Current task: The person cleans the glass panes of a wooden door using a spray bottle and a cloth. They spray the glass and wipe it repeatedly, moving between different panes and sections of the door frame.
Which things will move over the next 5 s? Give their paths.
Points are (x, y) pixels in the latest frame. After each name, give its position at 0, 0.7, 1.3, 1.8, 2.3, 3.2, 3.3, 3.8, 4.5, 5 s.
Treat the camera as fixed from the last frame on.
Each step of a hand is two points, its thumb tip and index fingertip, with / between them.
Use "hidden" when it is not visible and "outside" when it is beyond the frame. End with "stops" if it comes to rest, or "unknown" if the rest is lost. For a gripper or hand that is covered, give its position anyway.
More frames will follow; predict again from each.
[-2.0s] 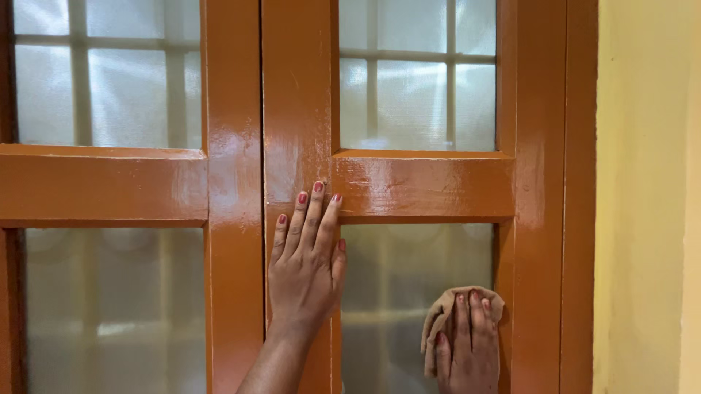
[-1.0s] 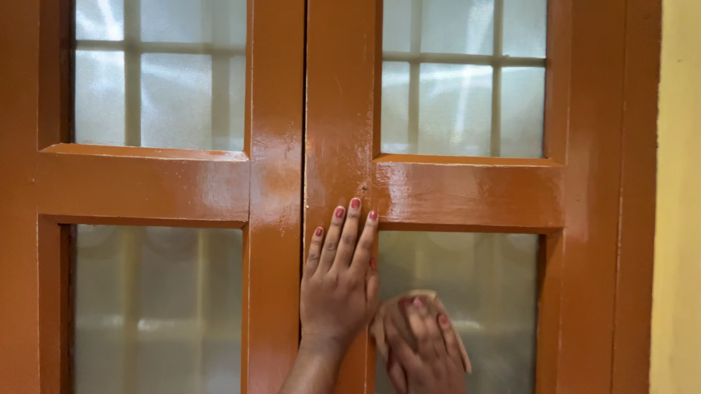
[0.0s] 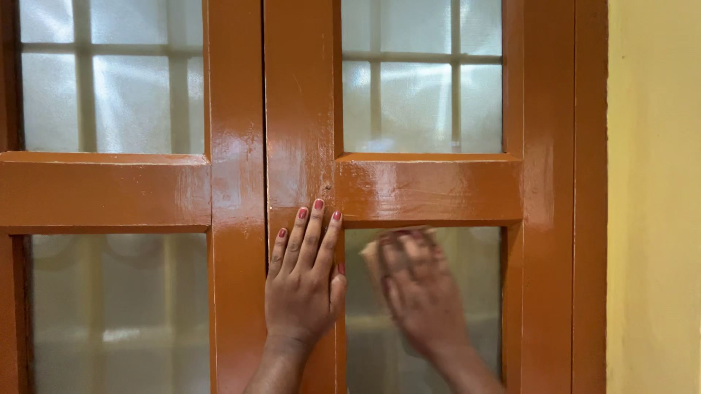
brown cleaning cloth: (403, 268) (472, 336) (385, 270) (452, 341) (399, 319) (393, 358) (410, 370) (429, 267) (473, 273) (472, 290)
right hand: (388, 279)/(392, 240) (460, 329)/(474, 292) (356, 274)/(371, 235) (429, 350)/(425, 320) (377, 333)/(367, 301) (370, 369)/(364, 341) (388, 381)/(383, 355) (405, 272)/(417, 241) (464, 284)/(471, 249) (463, 298)/(472, 263)

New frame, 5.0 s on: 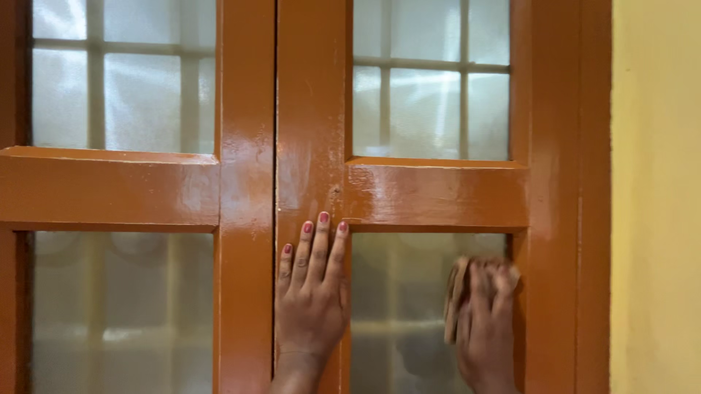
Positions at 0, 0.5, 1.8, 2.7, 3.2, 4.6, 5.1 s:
brown cleaning cloth: (479, 294) (385, 270) (448, 346) (463, 328) (400, 348) outside outside
left hand: (339, 270)/(339, 224) (341, 269)/(336, 225) (334, 300)/(325, 258) (334, 309)/(325, 265) (334, 312)/(325, 268) outside outside
right hand: (469, 303)/(479, 268) (363, 281)/(364, 242) (432, 364)/(424, 325) (444, 345)/(446, 306) (373, 370)/(365, 335) outside outside

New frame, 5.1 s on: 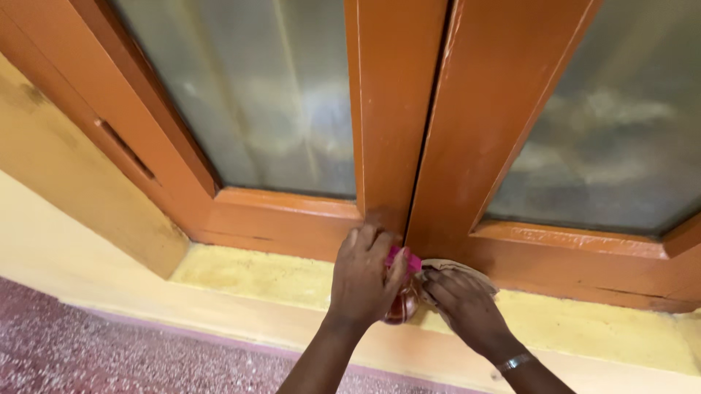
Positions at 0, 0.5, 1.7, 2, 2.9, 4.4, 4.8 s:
brown cleaning cloth: (456, 285) (472, 311) stops
clear spray bottle with pink trigger: (402, 288) (409, 281) outside hidden hidden hidden hidden
left hand: (402, 253)/(394, 238) (406, 233)/(403, 219) unknown
right hand: (441, 304)/(425, 281) (409, 289)/(401, 241) (620, 44)/outside unknown

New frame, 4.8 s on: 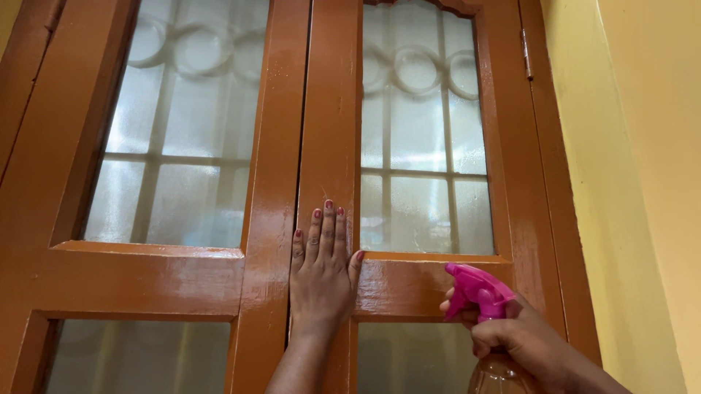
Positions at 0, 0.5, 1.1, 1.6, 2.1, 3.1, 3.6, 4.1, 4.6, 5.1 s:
clear spray bottle with pink trigger: (498, 356) outside outside outside outside outside outside outside outside outside
left hand: (359, 252)/(338, 212) (358, 278)/(338, 236) (355, 309)/(335, 268) (354, 331)/(337, 287) (359, 360)/(339, 312) outside/(336, 359) outside/(336, 360) outside outside outside
right hand: (479, 343)/(453, 296) outside/(443, 331) outside/(480, 370) outside outside outside outside outside outside outside

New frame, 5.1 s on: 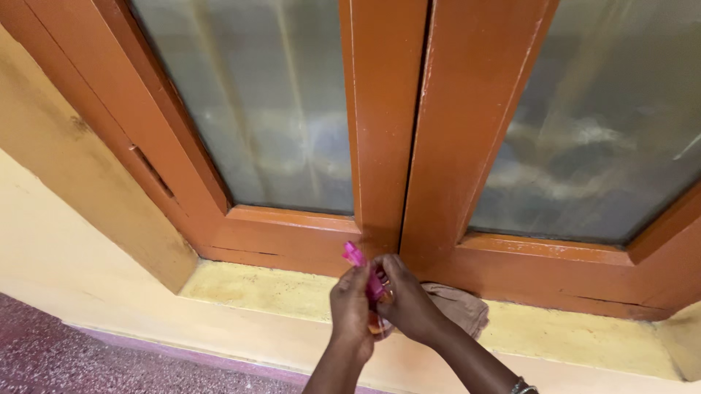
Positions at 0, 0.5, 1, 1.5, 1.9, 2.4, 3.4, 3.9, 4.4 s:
brown cleaning cloth: (455, 312) (449, 313) (466, 309) (575, 234) outside hidden hidden hidden hidden
clear spray bottle with pink trigger: (372, 295) (353, 285) (342, 280) hidden hidden hidden hidden hidden hidden
left hand: (364, 264)/(374, 270) (342, 269)/(345, 268) (405, 285)/(403, 283) (534, 213)/(520, 199) outside unknown
right hand: (377, 304)/(376, 271) (414, 328)/(408, 300) (467, 283)/(457, 273) (590, 215)/(572, 199) outside unknown

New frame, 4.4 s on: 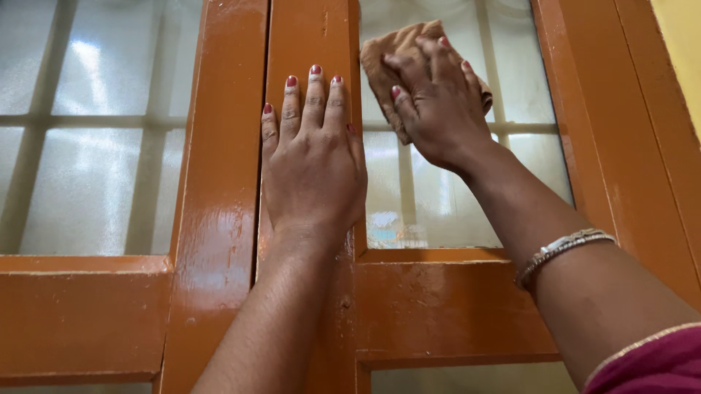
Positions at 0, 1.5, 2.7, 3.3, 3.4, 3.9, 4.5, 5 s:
brown cleaning cloth: (418, 79) (460, 139) (446, 140) (431, 53) (408, 57) (438, 140) (446, 59) (464, 62)
right hand: (398, 92)/(392, 59) (459, 160)/(440, 119) (441, 164)/(422, 124) (409, 63)/(409, 28) (389, 74)/(386, 33) (433, 167)/(409, 129) (420, 70)/(426, 30) (451, 77)/(448, 28)

